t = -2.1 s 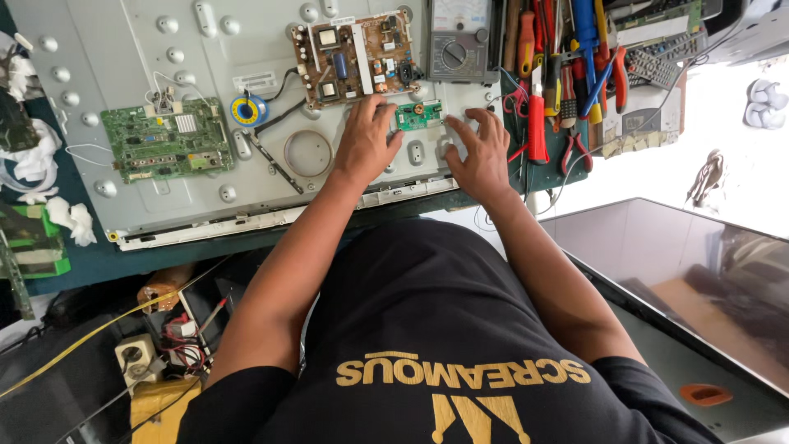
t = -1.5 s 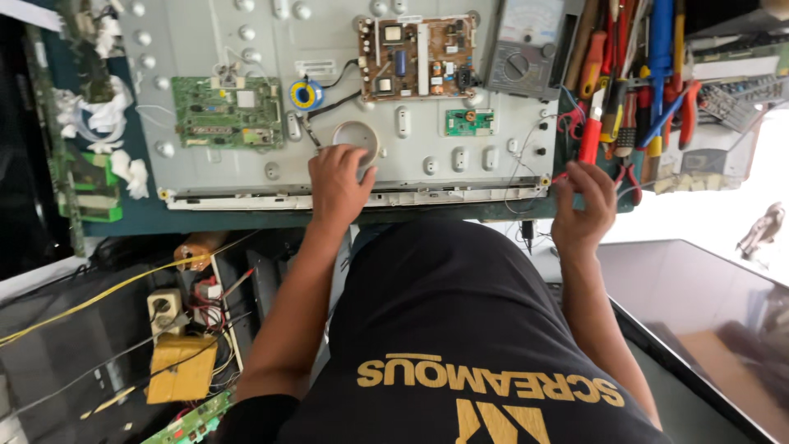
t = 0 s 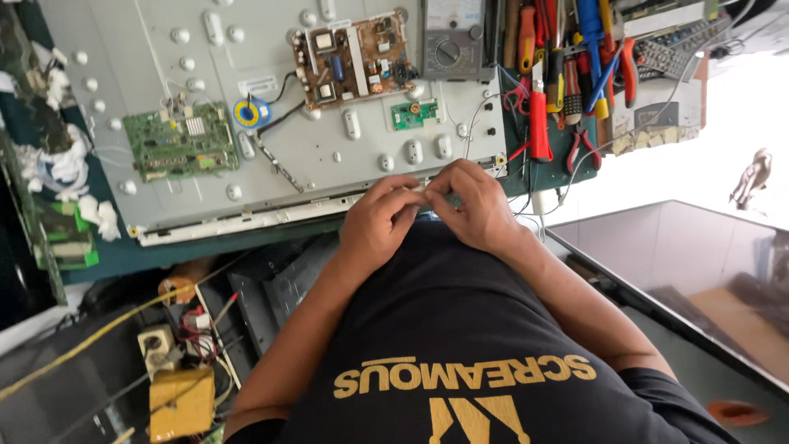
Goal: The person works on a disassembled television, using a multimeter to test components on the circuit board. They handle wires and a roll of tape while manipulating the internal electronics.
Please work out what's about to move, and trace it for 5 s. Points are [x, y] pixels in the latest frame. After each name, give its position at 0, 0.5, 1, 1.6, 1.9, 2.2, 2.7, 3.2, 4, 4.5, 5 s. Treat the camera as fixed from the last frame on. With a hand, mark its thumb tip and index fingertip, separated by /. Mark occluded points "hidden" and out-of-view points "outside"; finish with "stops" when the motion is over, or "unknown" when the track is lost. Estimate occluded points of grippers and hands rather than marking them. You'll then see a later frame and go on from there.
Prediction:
roll of cream tape: [409, 205] [338, 199] [305, 199] [328, 203] [329, 209] [333, 211] [315, 164] [280, 148] [285, 152] stops
red utility knife: [539, 118] [533, 102] [544, 108] [370, 213] [362, 212] [363, 210] [457, 160] [564, 101] [560, 113] stops
small piece of tape: hidden hidden hidden hidden hidden hidden hidden [317, 141] [400, 173] [397, 165] hidden
left hand: [415, 200]/[424, 199] [341, 186]/[347, 173] [302, 204]/[295, 170] [329, 207]/[326, 170] [329, 213]/[327, 177] [333, 216]/[329, 179] [316, 179]/[307, 142] [331, 151]/[319, 133] [405, 199]/[388, 158] [402, 192]/[385, 151] [384, 141]/[397, 128]
right hand: [424, 191]/[435, 194] [521, 115]/[534, 102] [528, 131]/[539, 111] [356, 227]/[359, 200] [349, 225]/[351, 200] [350, 223]/[352, 198] [444, 170]/[453, 157] [551, 112]/[572, 98] [406, 171]/[411, 153] [407, 155]/[408, 153] [408, 134]/[409, 129]

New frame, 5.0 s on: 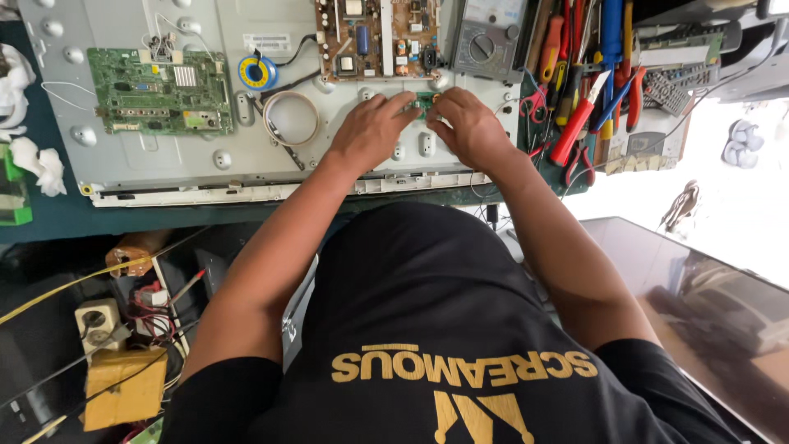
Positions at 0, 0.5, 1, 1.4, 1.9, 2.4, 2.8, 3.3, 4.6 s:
right hand: [428, 121]/[431, 116] [421, 118]/[423, 118] [419, 118]/[422, 116] [419, 118]/[423, 114] [421, 119]/[423, 110] [429, 138]/[433, 129] [414, 150]/[419, 125] [411, 149]/[413, 125] [418, 146]/[419, 118]

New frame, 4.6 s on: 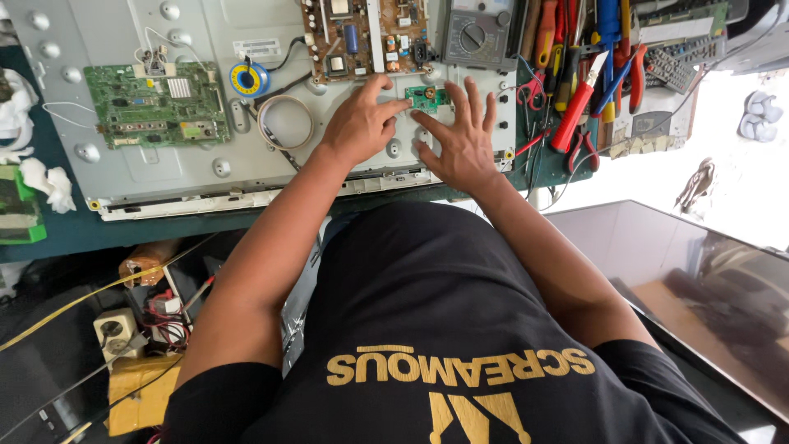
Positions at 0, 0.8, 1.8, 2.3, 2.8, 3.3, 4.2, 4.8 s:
red utility knife: [576, 109] [576, 109] [576, 109] [590, 102] [587, 98] [593, 111] [548, 160] [565, 133]
small green circuit board: [427, 99] [427, 99] [433, 95] [443, 97] [442, 94] [445, 95] [426, 97] [426, 97]
left hand: [392, 116]/[406, 104] [390, 115]/[408, 102] [417, 110]/[417, 88] [436, 115]/[437, 104] [435, 108]/[435, 105] [442, 110]/[438, 100] [392, 190]/[387, 187] [367, 214]/[366, 209]
right hand: [413, 141]/[413, 112] [417, 149]/[417, 121] [439, 145]/[441, 116] [566, 132]/[574, 131] [566, 119]/[589, 114] [586, 126]/[593, 121] [550, 164]/[545, 163] [596, 91]/[628, 88]

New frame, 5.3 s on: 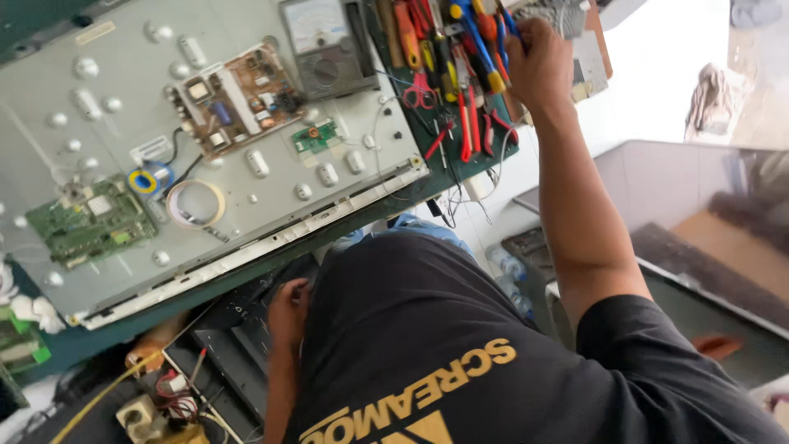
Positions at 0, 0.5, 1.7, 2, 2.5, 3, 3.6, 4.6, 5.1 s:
small green circuit board: [316, 138] [316, 138] [316, 138] [316, 138] [316, 138] [331, 121] [334, 127] stops
thin metal blade: hidden hidden [13, 296] [242, 226] [358, 189] [339, 174] [340, 154] [335, 154] [332, 151]
left hand: [307, 287]/[308, 281] [299, 299]/[298, 288] [23, 300]/[17, 298] [234, 229]/[230, 218] [337, 194]/[326, 174] [332, 133]/[324, 135] [328, 133]/[327, 132] stops
right hand: [515, 41]/[514, 36] [452, 114]/[471, 102] [478, 194]/[479, 180] [299, 226]/[298, 211] [358, 188]/[363, 191] [340, 172]/[339, 173] [338, 162]/[342, 159] [332, 158]/[335, 160] [329, 163]/[331, 160]

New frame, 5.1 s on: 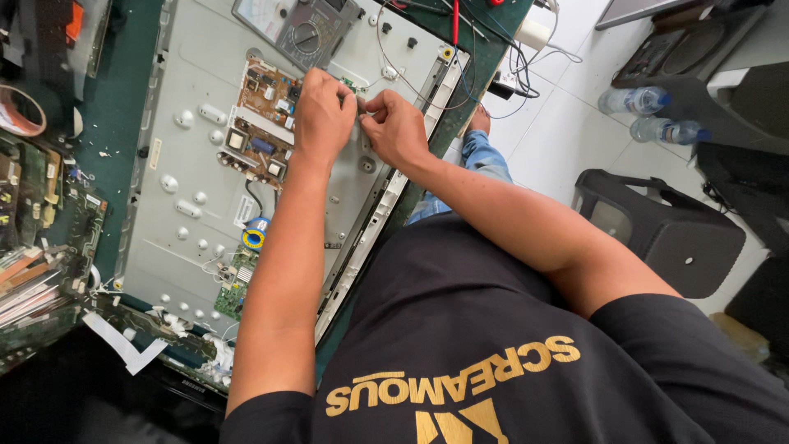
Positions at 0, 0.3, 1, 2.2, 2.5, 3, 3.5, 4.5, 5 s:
thin metal blade: [362, 106] [363, 109] [365, 105] [362, 113] [361, 115] [380, 104] [370, 109] stops
right hand: [368, 119]/[367, 115] [367, 121]/[368, 118] [370, 116]/[370, 113] [366, 125]/[365, 120] [368, 129]/[364, 124] [393, 113]/[385, 106] [378, 106]/[383, 108] [378, 99]/[384, 109] [379, 95]/[385, 110]

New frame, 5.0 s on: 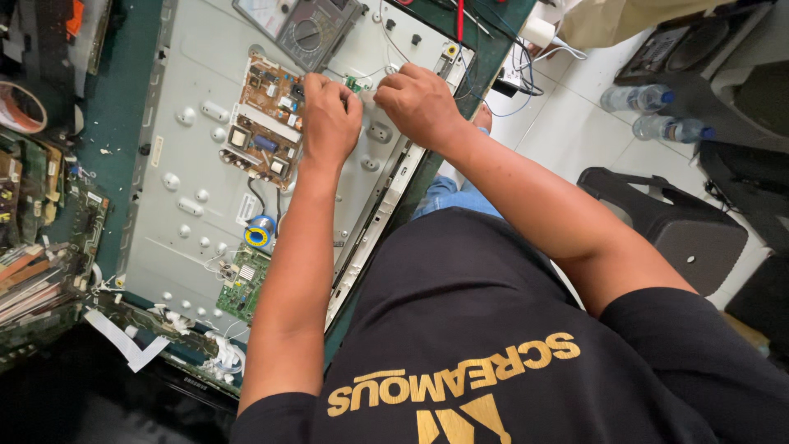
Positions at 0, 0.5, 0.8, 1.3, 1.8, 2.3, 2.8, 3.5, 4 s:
small green circuit board: [353, 85] [354, 83] [353, 84] [353, 87] [345, 102] stops
thin metal blade: [371, 100] [371, 98] [371, 96] [402, 89] hidden hidden hidden [418, 193] [398, 228]
left hand: [349, 95]/[348, 100] [349, 95]/[348, 100] [347, 96]/[347, 102] [372, 129]/[370, 121] [360, 135]/[355, 134] [362, 149]/[359, 152] [371, 158]/[369, 156] [428, 194]/[416, 199] [407, 227]/[396, 228]
right hand: [382, 88]/[388, 104] [380, 90]/[387, 99] [380, 88]/[385, 99] [413, 96]/[408, 88] [390, 138]/[363, 90] [402, 136]/[375, 96] [418, 129]/[377, 107] [418, 197]/[412, 189] [402, 227]/[404, 226]

